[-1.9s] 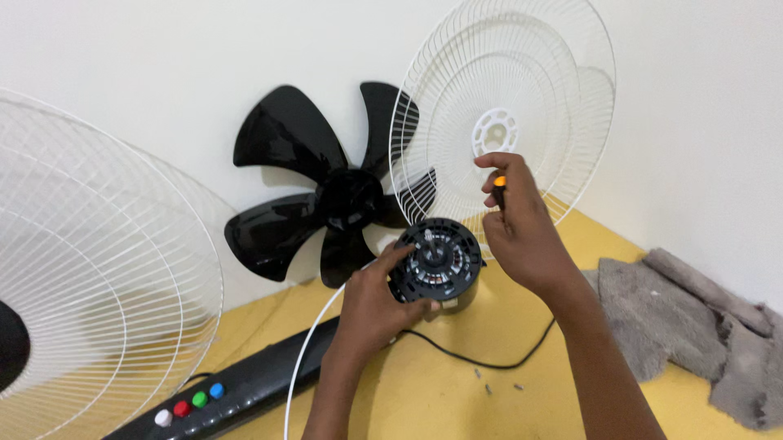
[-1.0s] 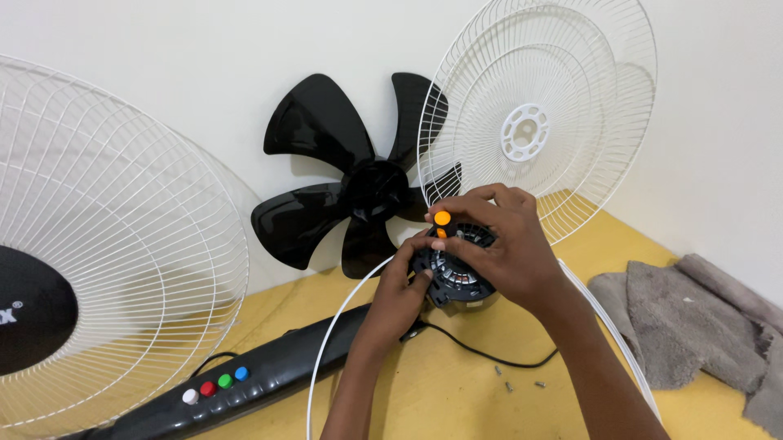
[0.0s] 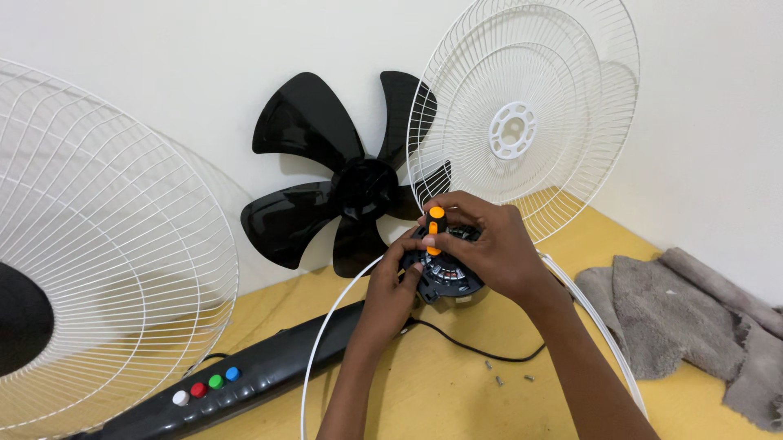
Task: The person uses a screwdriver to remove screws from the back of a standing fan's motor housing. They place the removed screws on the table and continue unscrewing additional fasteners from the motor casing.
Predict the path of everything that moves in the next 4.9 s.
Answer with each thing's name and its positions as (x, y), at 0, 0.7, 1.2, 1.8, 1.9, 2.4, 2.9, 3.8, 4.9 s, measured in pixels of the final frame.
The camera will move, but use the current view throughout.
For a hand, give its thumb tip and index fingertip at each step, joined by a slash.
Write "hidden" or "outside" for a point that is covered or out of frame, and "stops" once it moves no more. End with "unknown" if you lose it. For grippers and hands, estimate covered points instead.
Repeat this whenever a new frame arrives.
orange and black screwdriver: (434, 230) (425, 232) (420, 221) (415, 234) (417, 225) (426, 231) (426, 231) (431, 241) (415, 222)
left hand: (423, 261)/(427, 242) (429, 258)/(427, 242) (428, 256)/(427, 239) (426, 256)/(423, 236) (427, 255)/(428, 238) (436, 257)/(436, 246) (424, 255)/(425, 230) (430, 275)/(434, 239) (443, 269)/(418, 223)
right hand: (429, 239)/(429, 206) (425, 246)/(415, 218) (415, 242)/(417, 211) (420, 249)/(410, 213) (418, 245)/(411, 214) (415, 235)/(418, 206) (426, 233)/(412, 211) (420, 245)/(410, 222) (418, 228)/(398, 193)

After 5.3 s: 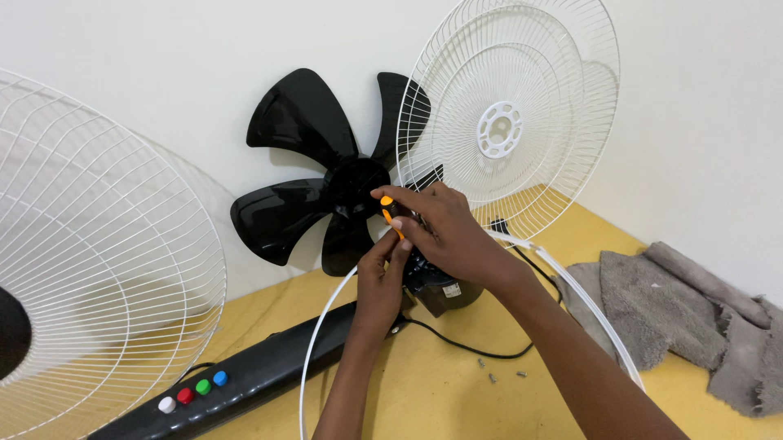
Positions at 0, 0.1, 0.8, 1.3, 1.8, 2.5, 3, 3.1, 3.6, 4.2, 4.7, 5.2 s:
right hand: (394, 224)/(375, 195) (386, 232)/(375, 198) (395, 225)/(380, 200) (388, 235)/(383, 195) (396, 224)/(393, 195) (398, 227)/(390, 197) (384, 220)/(368, 202) (391, 222)/(371, 206) (380, 221)/(368, 198) (386, 220)/(376, 211) (388, 221)/(363, 196) (388, 221)/(367, 205)

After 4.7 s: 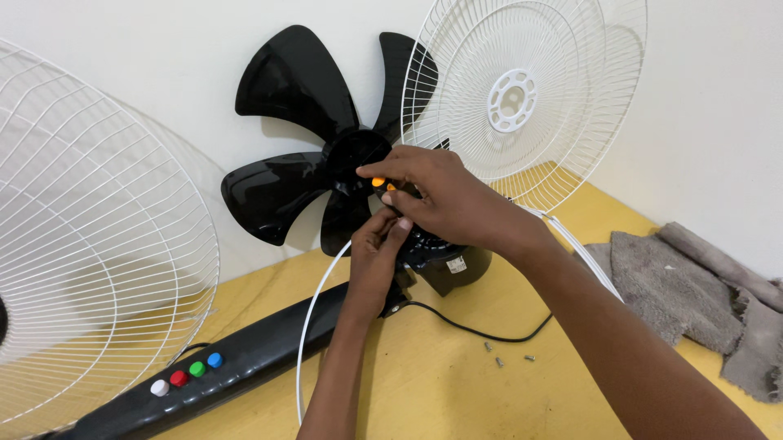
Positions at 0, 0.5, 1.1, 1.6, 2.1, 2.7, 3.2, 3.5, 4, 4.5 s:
orange and black screwdriver: (388, 194) (392, 197) (401, 198) (393, 199) (392, 197) (392, 195) (394, 204) (407, 204) (421, 198) (405, 201)
left hand: (408, 219)/(414, 208) (411, 221)/(417, 210) (411, 219)/(420, 215) (409, 218)/(417, 202) (414, 220)/(409, 212) (412, 222)/(411, 208) (415, 227)/(412, 204) (421, 233)/(417, 210) (419, 303)/(397, 204) (422, 291)/(402, 224)
right hand: (390, 198)/(362, 172) (390, 198)/(367, 181) (389, 191)/(369, 165) (385, 197)/(375, 183) (386, 199)/(373, 178) (389, 198)/(378, 183) (393, 206)/(373, 184) (399, 207)/(394, 184) (415, 201)/(406, 180) (408, 212)/(384, 180)

